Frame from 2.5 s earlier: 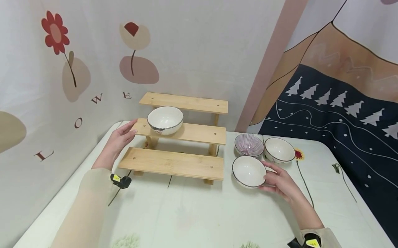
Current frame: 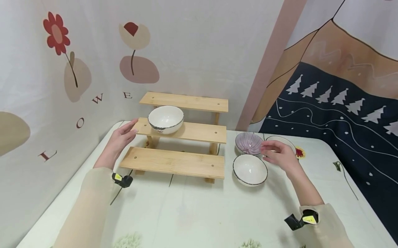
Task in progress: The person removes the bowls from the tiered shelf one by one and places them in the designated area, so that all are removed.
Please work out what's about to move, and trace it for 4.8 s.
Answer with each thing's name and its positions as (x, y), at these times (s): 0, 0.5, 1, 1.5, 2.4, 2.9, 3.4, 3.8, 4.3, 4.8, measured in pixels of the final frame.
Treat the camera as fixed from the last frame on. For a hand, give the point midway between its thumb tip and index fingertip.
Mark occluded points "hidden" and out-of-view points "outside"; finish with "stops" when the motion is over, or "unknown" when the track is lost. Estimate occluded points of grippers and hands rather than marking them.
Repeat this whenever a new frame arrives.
right hand: (257, 147) (245, 138) (223, 132) (198, 127) (178, 122) (174, 120) stops

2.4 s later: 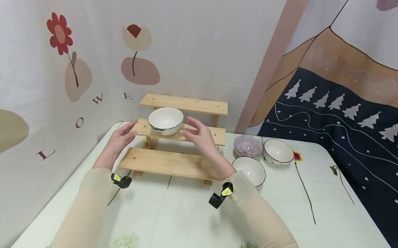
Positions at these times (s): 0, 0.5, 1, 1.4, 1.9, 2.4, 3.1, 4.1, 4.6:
white bowl with dark patterned band: (166, 121) (166, 121) (166, 121) (166, 121) (166, 121) (167, 122) (185, 121) (244, 124) (271, 140)
right hand: (178, 124) (174, 121) (175, 119) (175, 119) (174, 118) (176, 119) (194, 120) (254, 124) (280, 139)

